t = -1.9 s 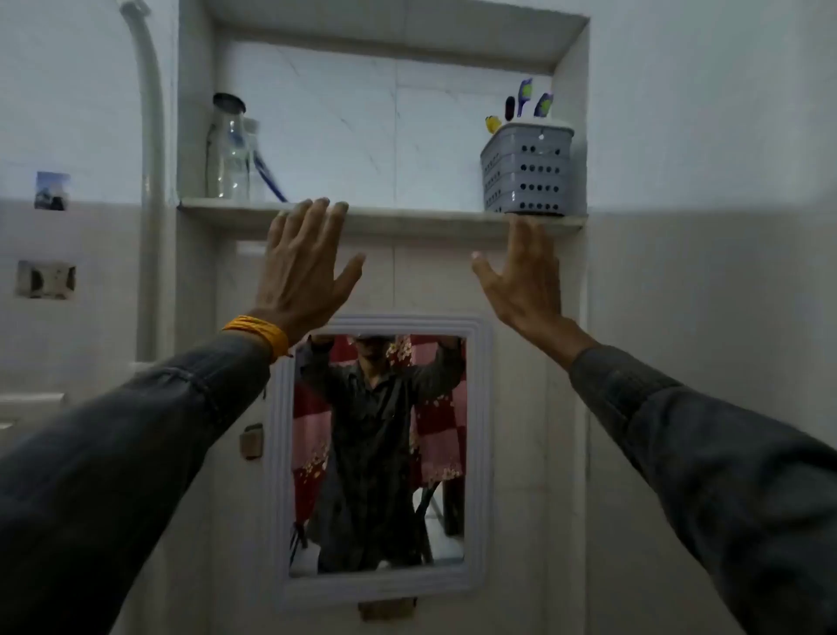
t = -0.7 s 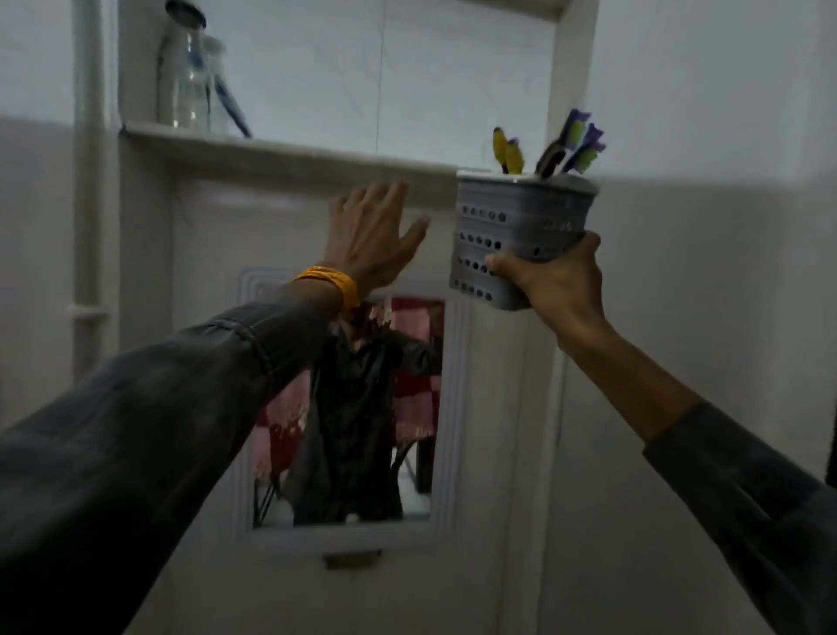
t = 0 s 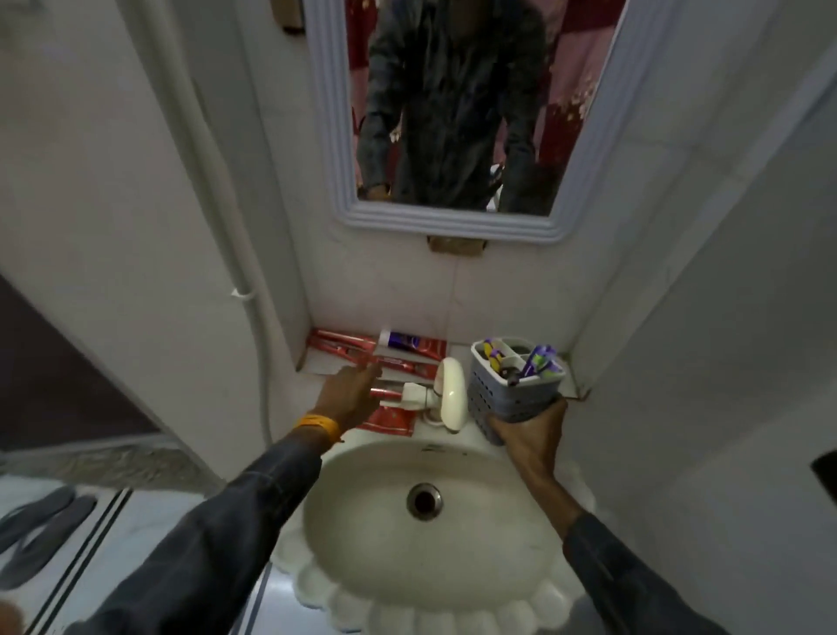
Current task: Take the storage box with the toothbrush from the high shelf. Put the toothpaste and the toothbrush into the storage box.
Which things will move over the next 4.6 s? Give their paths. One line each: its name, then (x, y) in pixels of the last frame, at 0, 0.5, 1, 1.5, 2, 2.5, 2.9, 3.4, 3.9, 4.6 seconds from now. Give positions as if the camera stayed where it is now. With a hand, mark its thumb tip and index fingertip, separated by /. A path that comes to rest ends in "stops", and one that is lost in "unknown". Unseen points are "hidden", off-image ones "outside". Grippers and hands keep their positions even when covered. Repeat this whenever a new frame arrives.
wide red toothpaste tube: (387, 420) (380, 420) (403, 294) (492, 365) (493, 377) (493, 377) (493, 377) hidden hidden hidden
red toothpaste tube: (383, 391) (383, 391) (383, 391) (383, 391) (383, 391) (383, 376) (453, 311) (478, 350) hidden hidden
red and blue Colgate toothpaste tube: (413, 343) (413, 343) (413, 343) (413, 343) (413, 343) (413, 343) (413, 343) (413, 343) (422, 337) (434, 323)
left hand: (381, 400)/(380, 374) (369, 415)/(363, 409) (409, 313)/(408, 305) (477, 365)/(479, 359) (382, 368)/(381, 366) (380, 393)/(376, 382) (463, 328)/(464, 318) (474, 368)/(483, 356) (425, 334)/(429, 326) (434, 336)/(438, 312)
right hand: (483, 414)/(539, 395) (465, 424)/(532, 404) (468, 425)/(536, 400) (471, 423)/(535, 398) (470, 429)/(531, 404) (475, 436)/(532, 403) (475, 431)/(532, 395) (474, 434)/(528, 398) (478, 440)/(533, 402) (476, 440)/(528, 403)

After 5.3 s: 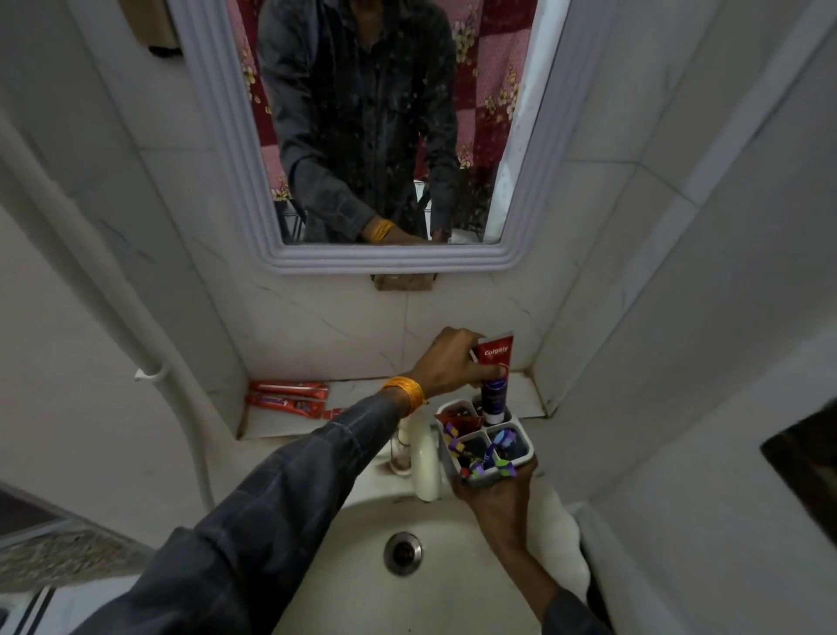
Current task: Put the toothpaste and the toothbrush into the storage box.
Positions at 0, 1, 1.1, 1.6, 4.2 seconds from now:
red and blue Colgate toothpaste tube: (494, 376) (490, 405) (490, 405) (490, 405) hidden
small red toothpaste tube: hidden (373, 419) (375, 404) (472, 357) hidden
slim red toothpaste tube: (285, 405) (285, 405) (285, 405) (285, 405) (501, 393)
left hand: (500, 371)/(490, 358) (361, 424)/(357, 411) (368, 421)/(362, 409) (484, 379)/(476, 369) (509, 384)/(500, 376)
right hand: (441, 481)/(484, 442) (449, 489)/(499, 439) (449, 486)/(498, 436) (450, 476)/(498, 425) (456, 472)/(489, 435)

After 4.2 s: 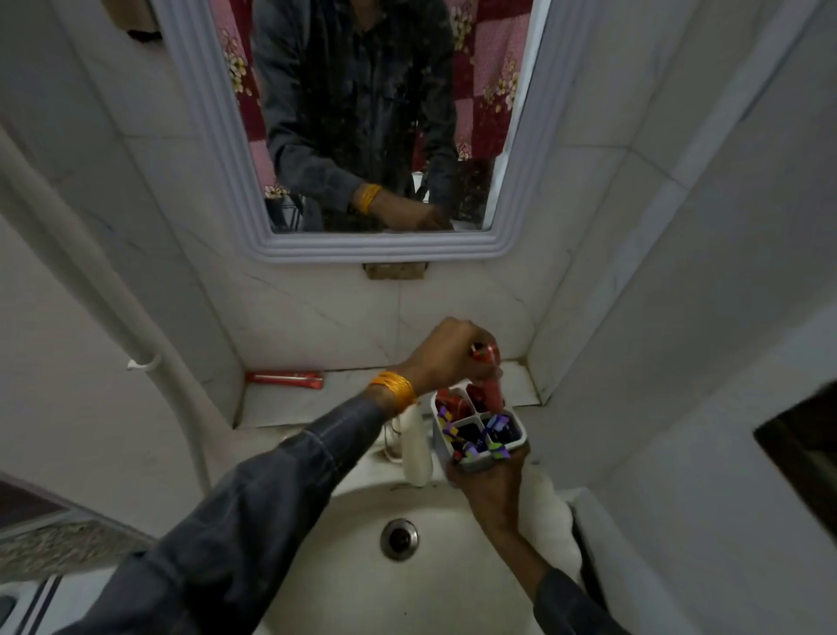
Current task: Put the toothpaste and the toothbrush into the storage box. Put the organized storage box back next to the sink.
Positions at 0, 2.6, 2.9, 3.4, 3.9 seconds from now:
gray perforated storage box with toothbrushes: (479, 427) (479, 432) (480, 438) (485, 450) (504, 397)
slim red toothpaste tube: (286, 380) (507, 380) (496, 401) hidden hidden
left hand: (500, 371)/(491, 363) (510, 375)/(498, 368) (496, 399)/(486, 394) (505, 416)/(499, 418) (437, 341)/(433, 320)
right hand: (449, 459)/(482, 422) (446, 470)/(476, 443) (441, 461)/(482, 423) (436, 460)/(484, 431) (474, 421)/(529, 391)

